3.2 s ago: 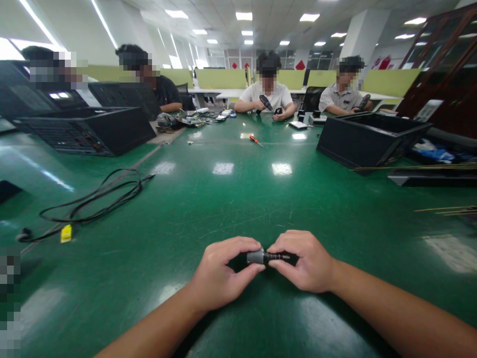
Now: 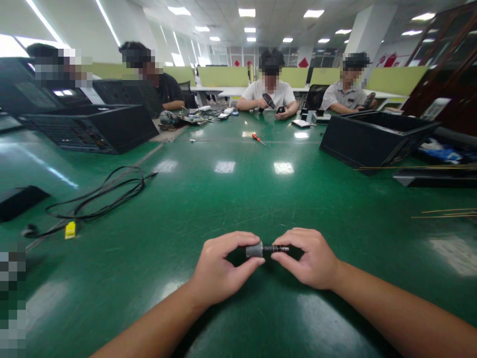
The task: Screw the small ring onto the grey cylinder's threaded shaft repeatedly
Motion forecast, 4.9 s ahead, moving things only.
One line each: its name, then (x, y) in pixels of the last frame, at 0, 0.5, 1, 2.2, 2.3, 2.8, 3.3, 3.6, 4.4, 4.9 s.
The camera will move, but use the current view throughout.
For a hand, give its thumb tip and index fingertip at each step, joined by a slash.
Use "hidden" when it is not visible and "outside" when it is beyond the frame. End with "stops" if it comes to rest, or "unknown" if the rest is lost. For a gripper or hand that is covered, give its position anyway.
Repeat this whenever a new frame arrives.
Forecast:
small metal coil ring: (279, 249) (279, 247) (280, 247) (281, 245) (281, 245) (281, 244) (282, 243) (283, 243) stops
right hand: (274, 257)/(274, 254) (275, 256)/(276, 254) (275, 255)/(276, 253) (276, 252)/(276, 251) (276, 252)/(277, 251) (277, 251)/(277, 250) (277, 251)/(278, 250) (278, 250)/(279, 250) (280, 248)/(282, 248) (280, 249)/(283, 249)

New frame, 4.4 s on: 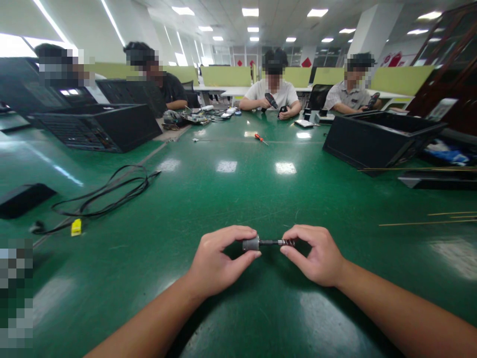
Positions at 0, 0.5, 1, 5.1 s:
right hand: (283, 249)/(285, 249) (283, 250)/(286, 249) (285, 249)/(287, 249) (281, 277)/(272, 267)

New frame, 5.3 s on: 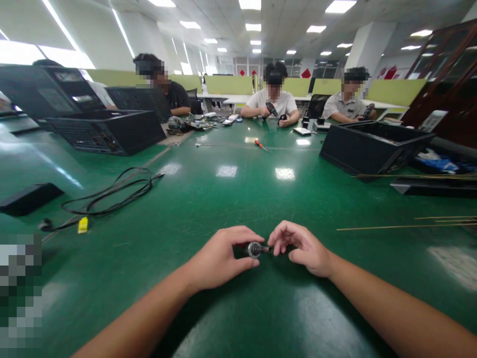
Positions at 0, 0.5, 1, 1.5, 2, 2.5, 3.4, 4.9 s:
small metal coil ring: (260, 250) (264, 249) (267, 250) (269, 253) stops
right hand: (288, 260)/(274, 245) (269, 269)/(264, 250) (267, 269)/(263, 250) (267, 267)/(264, 255) (266, 267)/(263, 256) (266, 265)/(265, 258) stops

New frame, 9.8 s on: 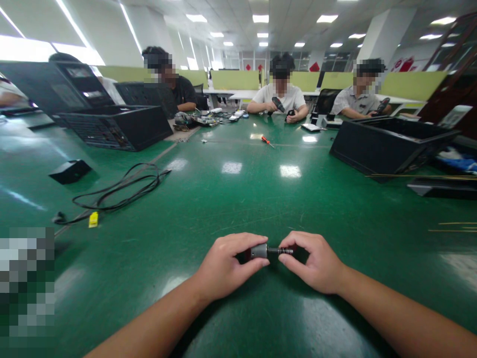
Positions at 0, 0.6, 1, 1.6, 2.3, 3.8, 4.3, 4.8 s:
grey cylinder with shaft: (263, 251) (262, 250) (261, 249) (259, 246) (257, 245) (224, 210) (177, 240) (54, 320)
small metal coil ring: (285, 251) (285, 250) (286, 249) (286, 247) (288, 246) (295, 238) (286, 244) (274, 269)
left hand: (267, 262)/(269, 244) (266, 262)/(269, 243) (265, 261)/(268, 243) (262, 257)/(266, 239) (259, 255)/(263, 237) (232, 222)/(226, 207) unknown
right hand: (282, 258)/(282, 257) (283, 257)/(283, 255) (283, 255)/(283, 255) (283, 254)/(283, 253) (285, 253)/(285, 252) (290, 242)/(292, 244) (281, 250)/(281, 250) (275, 282)/(267, 273)

